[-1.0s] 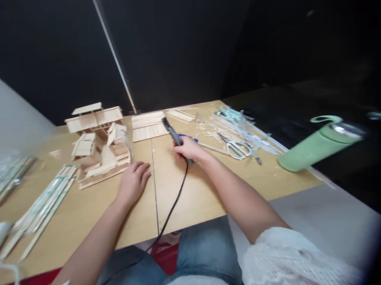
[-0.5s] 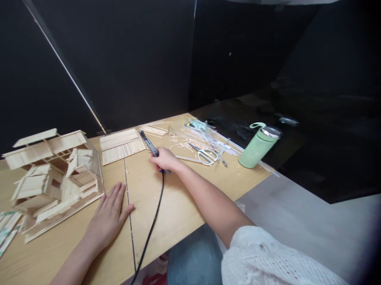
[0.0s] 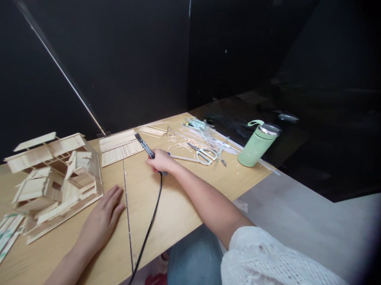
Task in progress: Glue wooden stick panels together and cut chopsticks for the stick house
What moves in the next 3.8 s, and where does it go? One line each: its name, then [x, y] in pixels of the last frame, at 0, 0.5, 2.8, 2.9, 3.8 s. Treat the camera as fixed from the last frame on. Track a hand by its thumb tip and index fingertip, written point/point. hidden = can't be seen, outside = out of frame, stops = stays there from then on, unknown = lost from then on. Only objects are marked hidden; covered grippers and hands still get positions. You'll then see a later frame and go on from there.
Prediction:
gray and black cutting pliers: [148, 150] [148, 150] [147, 157] [147, 155] [152, 140]
left hand: [123, 205]/[122, 189] [113, 210]/[121, 199] [97, 221]/[98, 217] [98, 218]/[98, 218] [82, 216]/[85, 217]

